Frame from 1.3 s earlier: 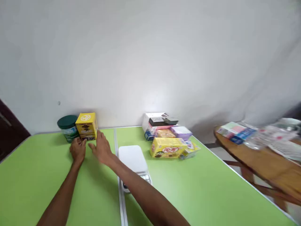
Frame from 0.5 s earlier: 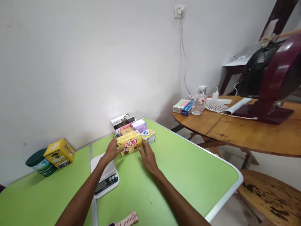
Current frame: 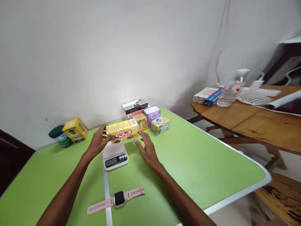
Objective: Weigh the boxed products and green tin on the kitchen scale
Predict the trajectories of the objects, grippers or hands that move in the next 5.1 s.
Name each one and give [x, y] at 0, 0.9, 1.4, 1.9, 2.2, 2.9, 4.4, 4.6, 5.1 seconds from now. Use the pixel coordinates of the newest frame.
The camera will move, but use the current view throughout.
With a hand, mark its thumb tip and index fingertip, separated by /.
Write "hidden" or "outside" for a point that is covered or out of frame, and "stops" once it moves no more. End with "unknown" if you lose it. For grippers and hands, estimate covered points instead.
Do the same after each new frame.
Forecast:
long yellow snack box: [122, 132] [109, 140] [109, 139] [66, 151] [60, 150] [57, 150] stops
white and yellow soap pack: [160, 125] [160, 125] [160, 125] [160, 125] [160, 125] [160, 125] [160, 143] [161, 144] [165, 149]
left hand: [115, 136]/[111, 129] [90, 152]/[95, 152] [102, 148]/[95, 141] [69, 155]/[59, 155] [63, 155]/[53, 156] unknown
right hand: [136, 140]/[137, 130] [130, 144]/[131, 140] [120, 142]/[122, 133] [74, 154]/[75, 143] [68, 154]/[72, 144] [114, 147]/[114, 138] [167, 147]/[163, 135] [168, 149]/[165, 138] [171, 156]/[166, 144]

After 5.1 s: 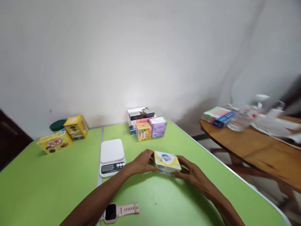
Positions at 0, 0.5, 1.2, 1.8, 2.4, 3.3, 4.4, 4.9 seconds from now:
white and yellow soap pack: [166, 163] [113, 146] [111, 148] [111, 148] [112, 147] [81, 143] [77, 140] [76, 139]
left hand: [159, 172]/[156, 158] [108, 154]/[106, 146] [91, 159]/[92, 152] [95, 161]/[93, 155] [107, 157]/[104, 148] [64, 154]/[60, 152] [60, 147]/[48, 142] [66, 145]/[48, 138]
right hand: [172, 173]/[168, 158] [116, 152]/[116, 141] [132, 145]/[130, 145] [134, 147]/[131, 148] [114, 153]/[115, 143] [82, 147]/[85, 142] [81, 145]/[83, 137] [117, 131]/[119, 127]

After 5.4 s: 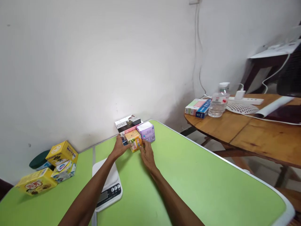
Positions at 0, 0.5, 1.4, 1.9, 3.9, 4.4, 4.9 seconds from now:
orange soap pack: [134, 141] [131, 143] [99, 169] [101, 169] [29, 201] [26, 200] [27, 199]
right hand: [140, 146]/[140, 140] [140, 152]/[138, 144] [106, 171]/[104, 167] [123, 165]/[122, 168] unknown

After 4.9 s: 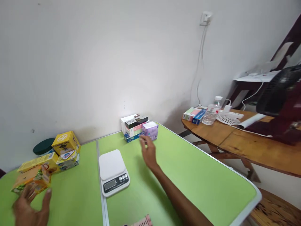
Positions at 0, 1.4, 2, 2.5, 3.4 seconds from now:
purple and white pack: [150, 131] [117, 153] [112, 158] [112, 158] [66, 171]
right hand: [140, 141]/[138, 139] [128, 157]/[122, 151] [130, 157]/[130, 154] [131, 158]/[130, 154] [66, 179]/[71, 167]

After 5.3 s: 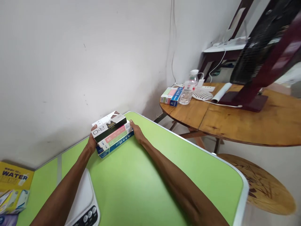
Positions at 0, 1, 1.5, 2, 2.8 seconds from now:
black and white toothpaste box: [110, 127] [116, 147] [58, 213] [66, 208] outside
pink toothpaste box: [114, 134] [126, 143] stops
light green toothpaste box: [116, 139] [131, 147] stops
blue toothpaste box: [118, 144] [136, 145] stops
large white box: [104, 120] [115, 135] stops
left hand: [98, 125]/[105, 126] [107, 164]/[93, 150] outside/[33, 225] outside outside
right hand: [131, 120]/[126, 130] [136, 145]/[137, 130] [78, 208]/[89, 178] unknown

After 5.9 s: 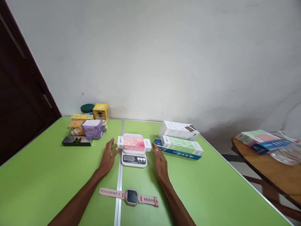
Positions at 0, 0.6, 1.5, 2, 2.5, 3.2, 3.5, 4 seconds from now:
pink toothpaste box: [134, 143] [102, 141] [74, 137] stops
light green toothpaste box: [182, 145] [182, 145] [182, 145] [183, 143] [182, 142] [134, 143] [134, 143] [126, 141]
left hand: [118, 148]/[115, 139] [88, 146]/[84, 138] [66, 142]/[49, 135] [170, 148]/[158, 137] [173, 153]/[161, 135] [118, 147]/[114, 140] [113, 145]/[112, 140] [114, 150]/[105, 138]
right hand: [157, 149]/[153, 145] [117, 146]/[121, 139] [118, 149]/[119, 139] [209, 151]/[201, 146] [216, 155]/[204, 147] [160, 148]/[153, 145] [160, 149]/[154, 146] [144, 149]/[144, 144]

